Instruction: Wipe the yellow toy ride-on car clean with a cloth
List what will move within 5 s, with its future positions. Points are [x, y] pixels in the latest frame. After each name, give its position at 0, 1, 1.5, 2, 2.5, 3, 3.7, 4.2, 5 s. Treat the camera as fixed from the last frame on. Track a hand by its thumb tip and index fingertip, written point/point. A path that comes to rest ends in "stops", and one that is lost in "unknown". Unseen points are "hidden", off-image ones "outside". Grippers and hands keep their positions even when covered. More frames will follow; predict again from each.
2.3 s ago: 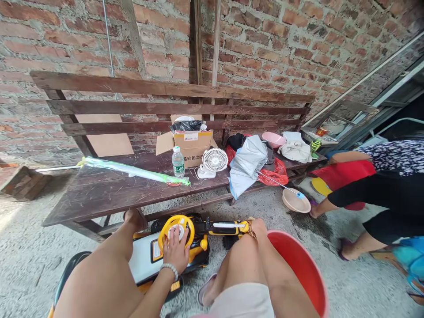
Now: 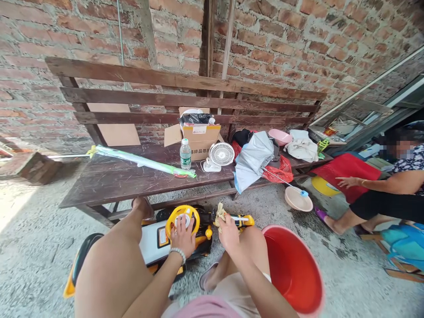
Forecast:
yellowish patterned cloth: [220, 215] [209, 223] [228, 207] [238, 220] [219, 219] [220, 211] [233, 217] [222, 229] [223, 223]
right hand: [223, 231]/[217, 221] [213, 234]/[208, 226] [228, 216]/[225, 209] [240, 220]/[236, 214] [218, 234]/[213, 229] [223, 218]/[220, 212] [233, 221]/[231, 215] [220, 215]/[217, 216] unknown

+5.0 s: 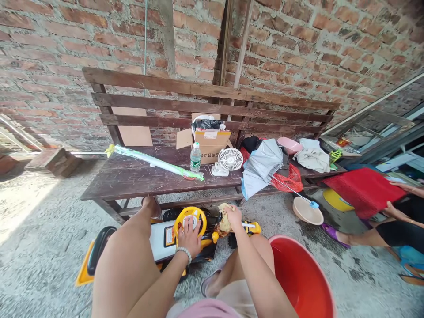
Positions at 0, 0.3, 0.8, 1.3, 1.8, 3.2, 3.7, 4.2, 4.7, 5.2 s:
yellowish patterned cloth: [230, 226] [230, 224] [223, 222] [225, 232] [218, 216] hidden [212, 236] [222, 247] [214, 235] [211, 231]

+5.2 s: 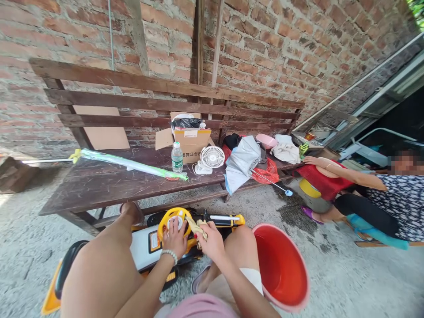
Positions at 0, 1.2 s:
yellowish patterned cloth: [196, 230] [174, 214]
left hand: [183, 235]/[184, 222] [170, 238]/[165, 222]
right hand: [200, 232]/[198, 230] [175, 232]/[172, 219]

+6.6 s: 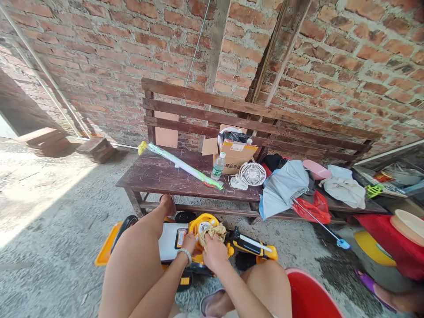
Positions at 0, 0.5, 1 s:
yellowish patterned cloth: [213, 234] [206, 227] [205, 228]
right hand: [206, 252]/[206, 234] [206, 230]/[205, 223] [213, 167]/[222, 163]

